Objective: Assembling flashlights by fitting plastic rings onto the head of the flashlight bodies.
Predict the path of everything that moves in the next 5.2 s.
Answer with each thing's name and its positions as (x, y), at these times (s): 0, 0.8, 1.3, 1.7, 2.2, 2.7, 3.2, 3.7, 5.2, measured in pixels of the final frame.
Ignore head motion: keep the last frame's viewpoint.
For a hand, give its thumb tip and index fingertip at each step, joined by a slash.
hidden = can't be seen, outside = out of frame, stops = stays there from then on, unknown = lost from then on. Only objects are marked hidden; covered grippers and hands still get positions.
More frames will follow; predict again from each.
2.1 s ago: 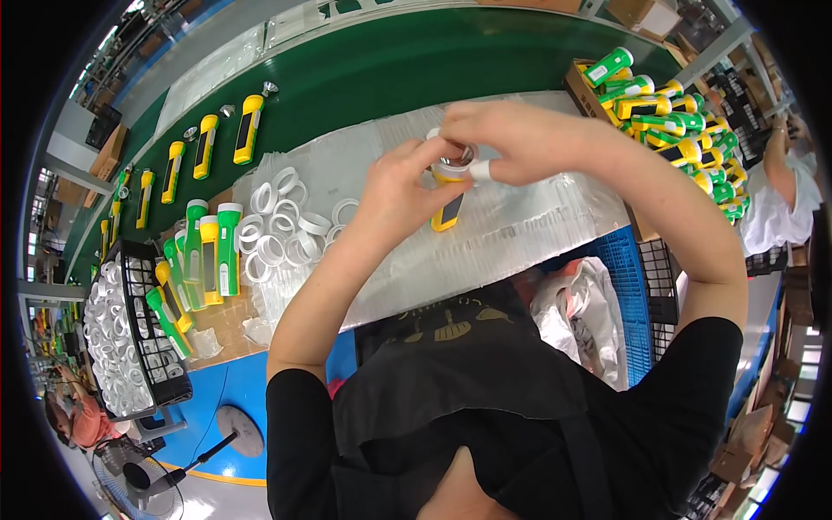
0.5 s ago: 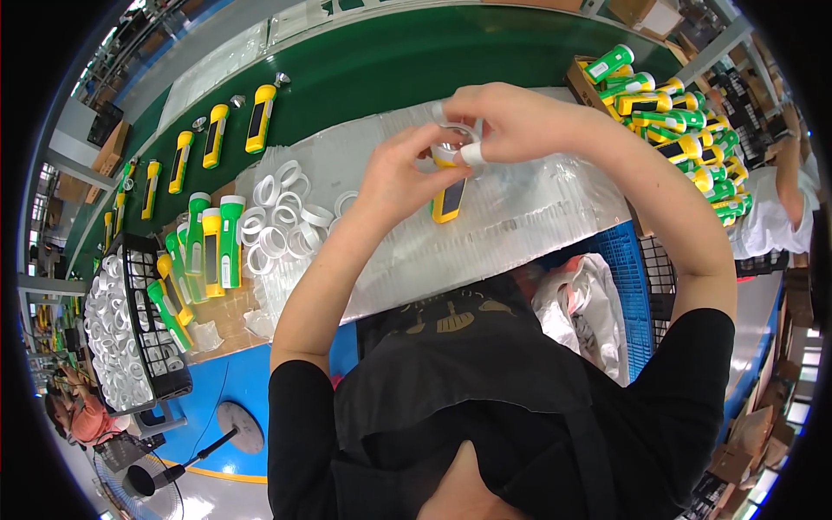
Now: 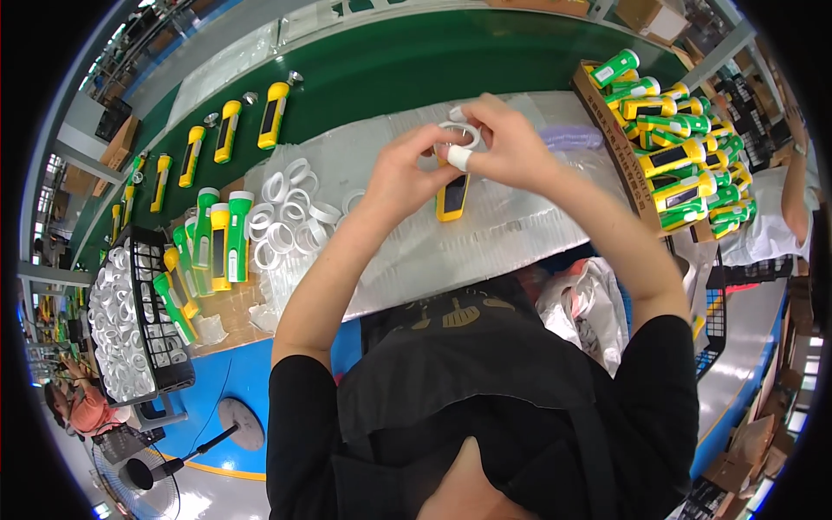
yellow and green flashlight: (452, 188) (420, 204) (290, 208) (267, 213) (241, 219) (218, 225) stops
yellow and green flashlight: (273, 116) (273, 116) (273, 116) (291, 116) (303, 119) (463, 241) (512, 245) (520, 241) (431, 187)
white plastic ring: (456, 138) (399, 161) hidden hidden hidden (216, 189) stops
left hand: (463, 169)/(460, 140) (393, 135)/(408, 138) (253, 144)/(267, 142) (233, 172)/(224, 181) (255, 128)/(236, 110) (427, 188)/(439, 180) (489, 189)/(483, 157) (474, 202)/(478, 166) (416, 184)/(416, 158)
right hand: (453, 159)/(463, 127) (411, 235)/(419, 225) (327, 192)/(331, 201) (281, 103)/(311, 100) (301, 103)/(306, 97) (429, 237)/(431, 213) (499, 210)/(481, 195) (502, 215)/(487, 200) (407, 187)/(410, 146)

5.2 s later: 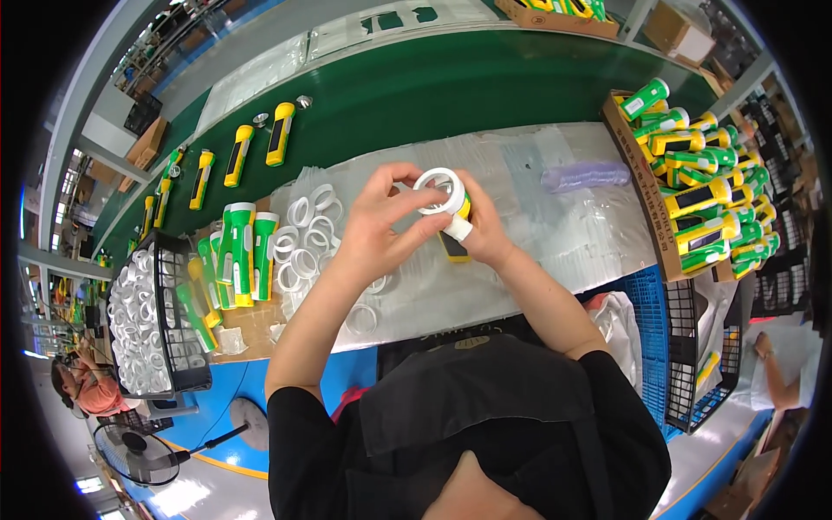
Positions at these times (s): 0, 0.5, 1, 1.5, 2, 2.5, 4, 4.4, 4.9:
yellow and green flashlight: (452, 230) (469, 230) (485, 247) (491, 243) (490, 243) (477, 240) (408, 211) (441, 236) (457, 225)
white plastic ring: (438, 192) (461, 194) (479, 208) (483, 204) (484, 201) (489, 193) (365, 172) (405, 195) (438, 168)
left hand: (438, 221)/(440, 195) (457, 233)/(464, 194) (462, 225)/(457, 201) (472, 226)/(467, 200) (477, 224)/(476, 195) (494, 221)/(493, 192) (393, 181)/(413, 174) (422, 181)/(442, 181) (380, 140)/(441, 149)
right hand: (430, 221)/(435, 180) (469, 207)/(466, 165) (483, 215)/(478, 200) (488, 215)/(483, 199) (476, 220)/(496, 201) (486, 203)/(505, 174) (451, 244)/(421, 247) (431, 272)/(431, 256) (484, 204)/(428, 234)

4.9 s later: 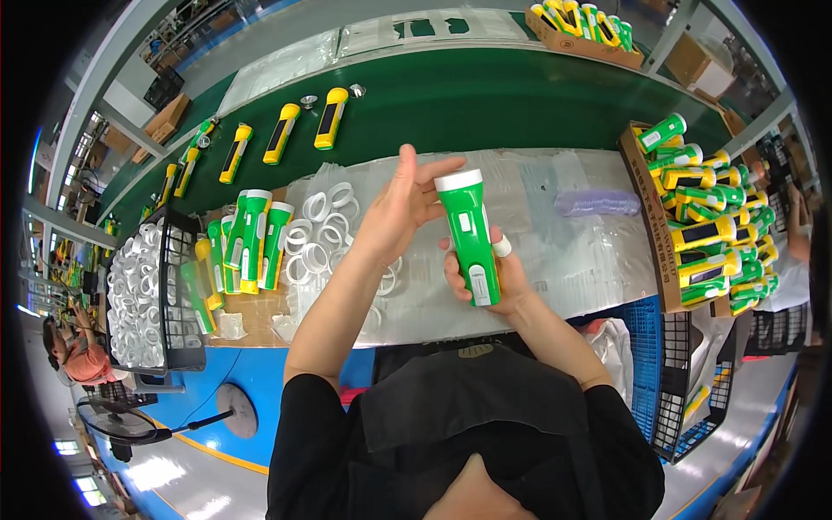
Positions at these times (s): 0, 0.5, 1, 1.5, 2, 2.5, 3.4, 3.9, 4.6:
yellow and green flashlight: (471, 238) (437, 184) (496, 91) (512, 95) stops
yellow and green flashlight: (330, 118) (330, 118) (338, 111) (476, 234) (499, 324) (547, 302) (455, 286) (449, 259) (461, 269)
white plastic ring: (458, 181) (419, 162) (498, 111) (512, 111) stops
white plastic ring: hidden hidden hidden hidden hidden hidden hidden (398, 245) (461, 232)
left hand: (405, 147)/(462, 162) (442, 173)/(441, 135) (355, 130)/(334, 111) (438, 193)/(445, 188) (502, 293)/(521, 277) (507, 242)/(520, 215) (430, 283)/(415, 243) (407, 275)/(394, 255) (461, 266)/(466, 234)
right hand: (498, 220)/(439, 243) (451, 211)/(433, 191) (503, 96)/(491, 89) (473, 213)/(461, 200) (470, 294)/(469, 270) (545, 268)/(528, 247) (470, 255)/(458, 233) (450, 249)/(447, 214) (472, 258)/(471, 196)

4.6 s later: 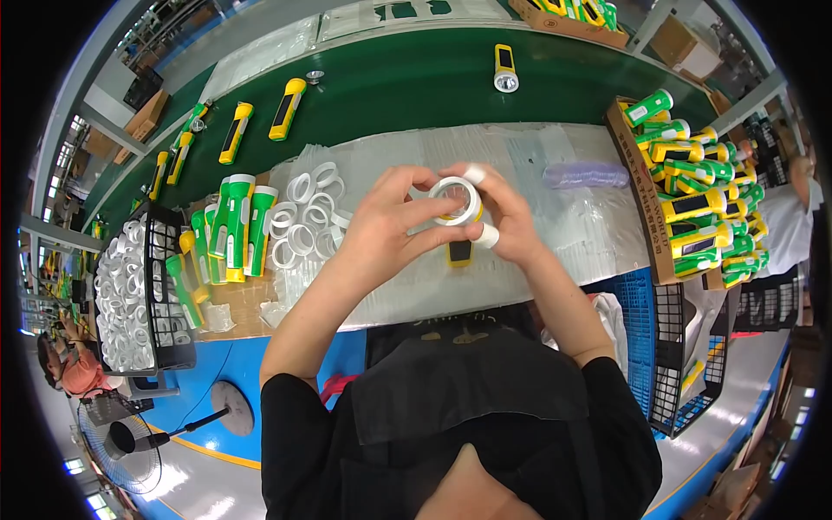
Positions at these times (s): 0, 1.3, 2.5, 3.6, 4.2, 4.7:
yellow and green flashlight: (460, 231) (475, 240) (463, 226) (499, 78) (503, 69) (503, 69)
yellow and green flashlight: (287, 109) (287, 109) (287, 109) (316, 93) (445, 176) (503, 286)
white plastic ring: (454, 201) (488, 204) (464, 188) (504, 96) (505, 84) (505, 84)
left hand: (455, 237)/(459, 203) (490, 239)/(493, 211) (468, 220)/(462, 190) (334, 111)/(308, 96) (417, 172)/(406, 147) (472, 222)/(491, 231)
right hand: (467, 228)/(463, 166) (506, 220)/(499, 189) (457, 234)/(476, 185) (505, 79)/(490, 70) (452, 154)/(441, 141) (471, 268)/(462, 242)

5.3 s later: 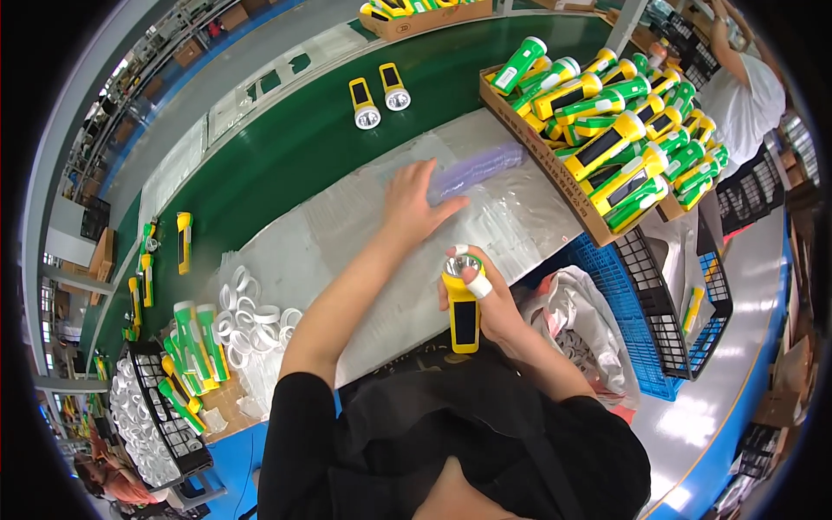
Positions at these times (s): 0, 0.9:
stack of clear purplish lenses: (476, 170) (428, 209)
left hand: (457, 195)/(438, 163) (430, 240)/(419, 189)

